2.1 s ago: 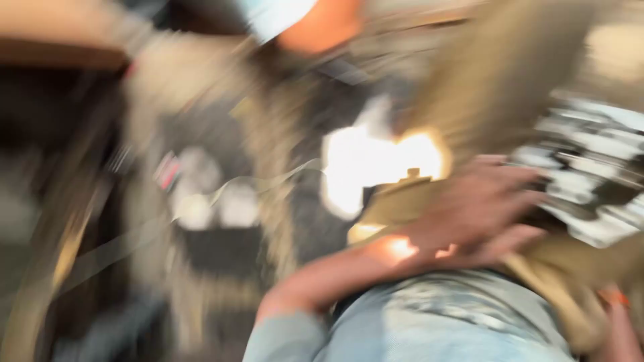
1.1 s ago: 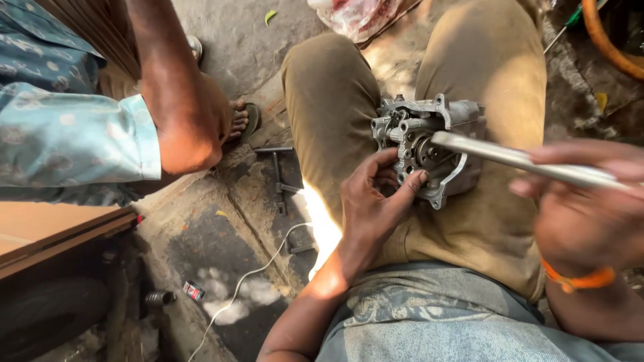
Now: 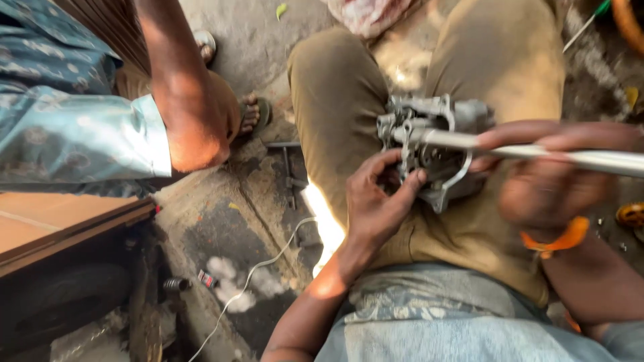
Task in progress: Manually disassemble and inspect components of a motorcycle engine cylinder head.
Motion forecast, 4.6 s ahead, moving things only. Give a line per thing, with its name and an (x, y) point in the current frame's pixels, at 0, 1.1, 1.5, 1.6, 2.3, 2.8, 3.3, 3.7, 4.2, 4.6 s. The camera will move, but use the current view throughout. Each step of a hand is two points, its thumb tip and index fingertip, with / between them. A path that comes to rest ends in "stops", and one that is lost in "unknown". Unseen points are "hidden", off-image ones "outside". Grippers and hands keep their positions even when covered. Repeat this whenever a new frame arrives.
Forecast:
aluminium engine cylinder head: (435, 149) (434, 145) (450, 147) (467, 149) (486, 156) (491, 168) (479, 208) (471, 217) (473, 209) (470, 216)
long steel rod tool: (533, 152) (539, 147) (626, 195) (579, 213) hidden hidden hidden hidden hidden hidden
left hand: (419, 173)/(405, 153) (423, 169)/(405, 147) (440, 184)/(435, 156) (449, 193)/(451, 164) (453, 214)/(473, 184) (488, 236)/(498, 203) (494, 268)/(493, 247) (476, 264)/(491, 251) (470, 264)/(431, 199) (457, 266)/(430, 216)
right hand: (535, 151)/(539, 130) (544, 131)/(537, 112) (635, 176)/(610, 193) (601, 185)/(585, 201) (543, 189)/(552, 193) (579, 173)/(573, 147) (549, 220)/(546, 196) (531, 226)/(532, 206) (528, 223)/(528, 208) (528, 228)/(533, 211)

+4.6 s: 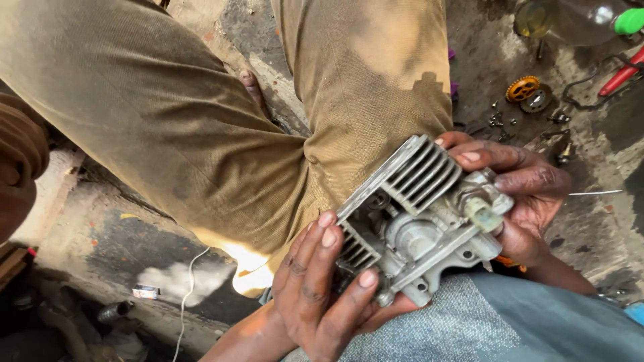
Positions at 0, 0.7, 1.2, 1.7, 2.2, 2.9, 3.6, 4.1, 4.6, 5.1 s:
aluminium engine cylinder head: (418, 221) (368, 229) (315, 167) (277, 207) (250, 159) (314, 140) (326, 132) (325, 158) (304, 198) (295, 176)
left hand: (416, 294)/(367, 264) (367, 312)/(293, 238) (314, 236)/(288, 204) (341, 263)/(118, 180) (325, 216)/(179, 126) (340, 218)/(166, 114) (323, 204)/(203, 94) (333, 204)/(224, 192) (266, 175)/(204, 247) (337, 243)/(139, 267)
right hand: (495, 219)/(496, 187) (503, 214)/(418, 158) (193, 84)/(199, 102) (246, 166)/(260, 136) (230, 163)/(255, 159) (384, 114)/(375, 70) (401, 132)/(403, 78) (405, 178)/(412, 109) (412, 224)/(435, 198) (395, 159)/(399, 97)

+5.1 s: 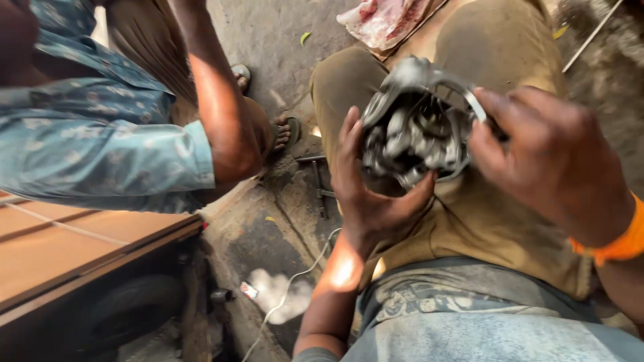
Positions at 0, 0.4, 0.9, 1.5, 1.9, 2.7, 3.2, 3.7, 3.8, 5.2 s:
aluminium engine cylinder head: (418, 126) (429, 123) (428, 111) (435, 109) (437, 121) stops
left hand: (431, 175)/(354, 127) (444, 167)/(378, 99) (431, 168)/(372, 92) (427, 164)/(392, 86) (417, 175)/(397, 100) stops
right hand: (476, 138)/(480, 101) (481, 107)/(479, 91) (481, 97)/(479, 84) (496, 104)/(495, 94) (484, 137)/(506, 114) (459, 137)/(452, 97) (466, 140)/(454, 101) (463, 136)/(454, 102) (464, 134)/(454, 101) (457, 123)/(457, 99)

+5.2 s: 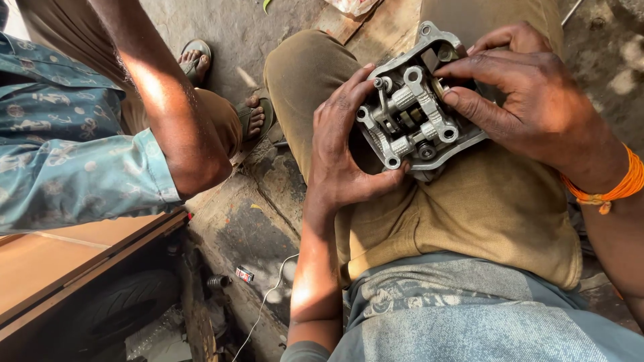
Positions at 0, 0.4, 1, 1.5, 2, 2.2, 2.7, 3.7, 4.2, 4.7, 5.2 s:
aluminium engine cylinder head: (419, 104) (422, 101) (420, 101) (419, 100) (419, 99) (415, 99) (426, 87) (406, 91) (419, 78) stops
brown and purple cloth: hidden hidden hidden hidden hidden hidden hidden hidden (614, 233) (605, 212) (608, 198)
left hand: (402, 167)/(371, 84) (403, 167)/(371, 84) (398, 169)/(365, 86) (395, 169)/(360, 86) (395, 169)/(362, 85) (395, 170)/(361, 85) (400, 153)/(362, 77) (380, 140)/(413, 22) unknown
right hand: (447, 102)/(446, 72) (450, 115)/(440, 80) (449, 103)/(443, 70) (446, 103)/(439, 69) (445, 103)/(440, 70) (444, 100)/(436, 68) (483, 125)/(501, 80) (585, 147)/(604, 118) (574, 177)/(602, 178) (612, 211)/(621, 213) outside

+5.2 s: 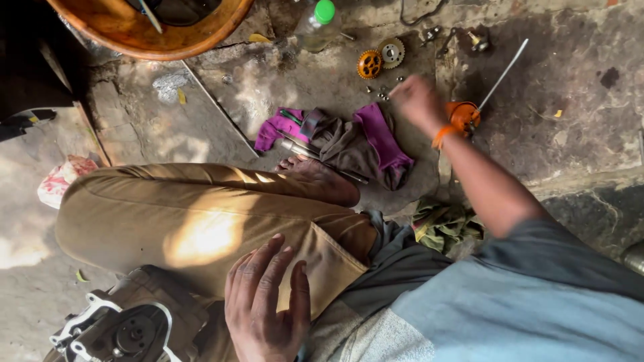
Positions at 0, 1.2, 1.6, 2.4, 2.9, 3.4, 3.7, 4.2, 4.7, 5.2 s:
small purple rag: (281, 129) (281, 129) (277, 124) (252, 285) (278, 263) (267, 284) (261, 277) (270, 263) (272, 257) (260, 274)
small steel rocker arm: hidden hidden hidden hidden (275, 318) (252, 334) (248, 321) (241, 298) (226, 292) (236, 336)
left hand: (300, 265)/(290, 248) (278, 286)/(260, 269) (276, 303)/(256, 287) (225, 314)/(221, 291) (232, 332)/(237, 312) (193, 342)/(218, 315) (224, 331)/(203, 301) (223, 332)/(214, 303) (226, 329)/(215, 343) (210, 351)/(182, 316)
right hand: (391, 92)/(399, 96) (349, 141)/(355, 133) (281, 119)/(281, 113) (251, 356)/(184, 322) (254, 277)/(254, 272) (254, 296)/(249, 302) (235, 331)/(217, 316) (218, 276)/(223, 271) (216, 277)/(223, 273) (251, 316)/(227, 307)

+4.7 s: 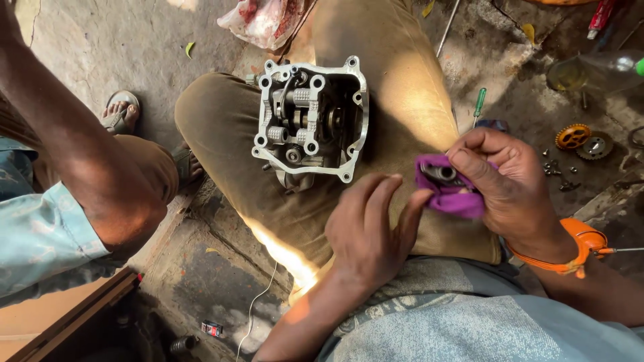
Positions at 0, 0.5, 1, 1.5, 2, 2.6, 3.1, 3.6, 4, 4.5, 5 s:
small purple rag: hidden (375, 200) (415, 214) (412, 192) (440, 192) (395, 204) hidden (383, 209) (383, 215) (401, 203) (384, 225)
small steel rocker arm: (442, 175) (423, 210) (408, 196) (412, 196) (419, 198) (422, 199) (431, 190) (419, 188) (382, 217) (378, 214) (373, 221)
left hand: (427, 197)/(403, 196) (414, 198)/(403, 154) (409, 215)/(408, 168) (413, 213)/(407, 164) (419, 215)/(413, 168) (421, 215)/(413, 170) (430, 213)/(416, 183) (418, 208)/(403, 165) (423, 211)/(414, 182) (416, 204)/(409, 197) (398, 207)/(408, 188)
right hand: (463, 159)/(454, 162) (443, 210)/(430, 185) (520, 157)/(522, 154) (445, 195)/(437, 179) (433, 203)/(439, 190) (438, 209)/(439, 193) (452, 196)/(451, 186) (439, 205)/(444, 184) (447, 196)/(446, 182) (445, 196)/(433, 189) (435, 200)/(434, 185)

